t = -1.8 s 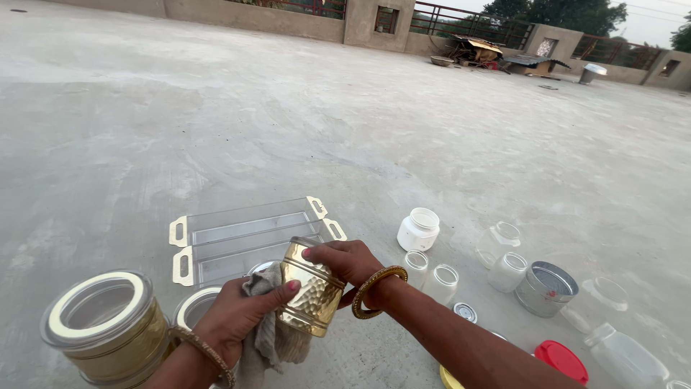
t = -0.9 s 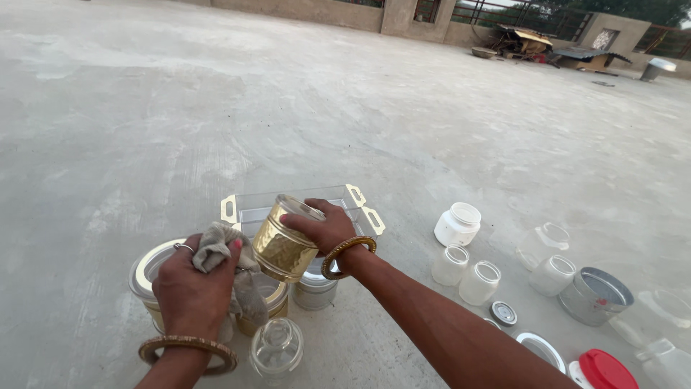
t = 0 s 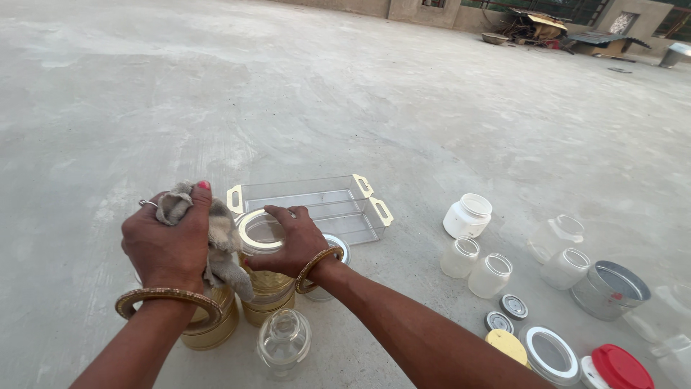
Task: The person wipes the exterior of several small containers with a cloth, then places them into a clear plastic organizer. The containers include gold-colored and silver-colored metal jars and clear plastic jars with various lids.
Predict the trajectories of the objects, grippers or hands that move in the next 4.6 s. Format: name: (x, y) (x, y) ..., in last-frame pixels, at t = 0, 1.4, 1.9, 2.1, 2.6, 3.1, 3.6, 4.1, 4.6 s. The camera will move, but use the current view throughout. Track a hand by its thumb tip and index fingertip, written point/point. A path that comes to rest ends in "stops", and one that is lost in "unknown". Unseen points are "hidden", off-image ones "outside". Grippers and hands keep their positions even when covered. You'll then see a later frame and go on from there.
gold hammered jar with clear lid: (265, 252) (263, 263) (272, 278) (272, 278) hidden hidden hidden hidden hidden
grey wiping cloth: (214, 236) (233, 227) (308, 216) (358, 219) (506, 247) (608, 297) outside outside outside
left hand: (204, 186)/(199, 207) (226, 178)/(217, 196) (309, 158)/(298, 178) (354, 142)/(349, 168) (527, 177)/(510, 223) (610, 244)/(586, 284) (656, 334)/(629, 334) (626, 319)/(624, 304) (625, 311)/(633, 282)
right hand: (245, 269)/(269, 209) (255, 277)/(256, 207) (325, 206)/(323, 188) (392, 181)/(374, 183) (526, 210)/(485, 222) (619, 274)/(607, 278) outside outside outside

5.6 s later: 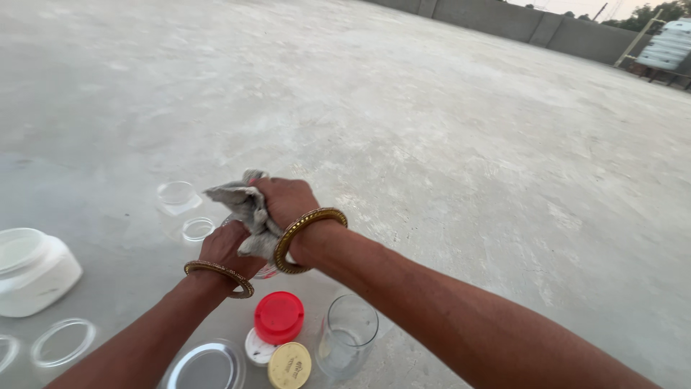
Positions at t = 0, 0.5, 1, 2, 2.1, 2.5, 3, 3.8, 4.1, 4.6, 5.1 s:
grey wiping cloth: (248, 211) (102, 209) hidden outside hidden hidden outside outside outside outside hidden
silver hammered metal jar: (257, 255) (137, 295) (25, 348) outside outside outside outside outside outside outside outside
left hand: (259, 259)/(251, 236) (98, 251)/(94, 269) outside unknown
right hand: (254, 177)/(244, 190) (104, 162)/(115, 171) unknown

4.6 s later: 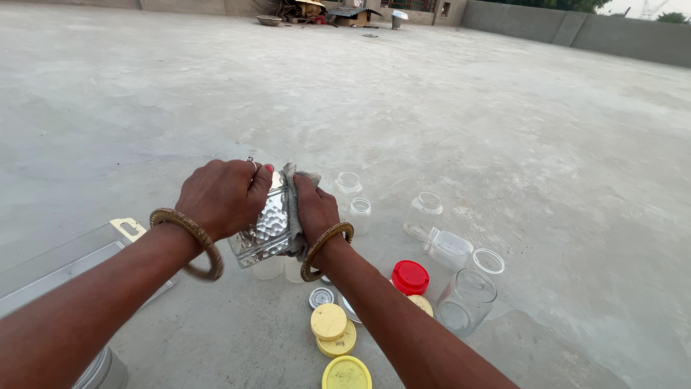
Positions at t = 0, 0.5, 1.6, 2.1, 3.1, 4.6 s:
grey wiping cloth: (294, 205) (239, 205) (235, 195) (281, 218) (253, 221) (256, 215)
silver hammered metal jar: (262, 221) (236, 210) hidden (240, 226) (250, 220) (230, 212)
left hand: (269, 169)/(253, 204) (220, 151)/(225, 197) (218, 143)/(222, 197) (241, 165)/(230, 208) (245, 172)/(236, 209) (199, 155)/(200, 182)
right hand: (299, 173)/(283, 187) (230, 247)/(239, 196) (227, 225)/(253, 180) (290, 176)/(264, 207) (246, 218)/(261, 202) (259, 242)/(250, 204)

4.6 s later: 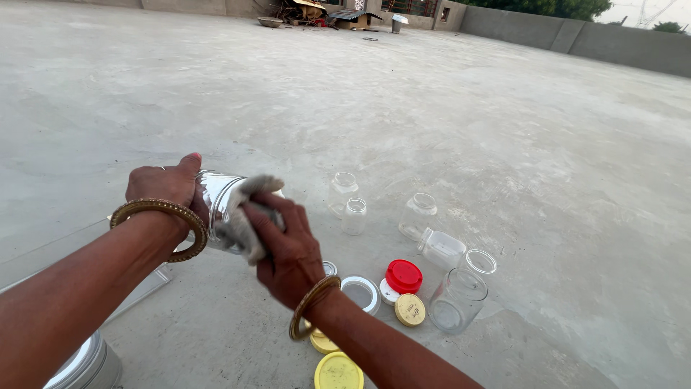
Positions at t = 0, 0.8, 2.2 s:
grey wiping cloth: (248, 214) (260, 280) (259, 224)
silver hammered metal jar: (223, 211) (237, 213) (269, 177)
left hand: (193, 155)/(195, 181) (237, 167)/(216, 191) (273, 237)/(250, 174)
right hand: (252, 241)/(243, 203) (265, 254)/(255, 251) (263, 194)/(270, 194)

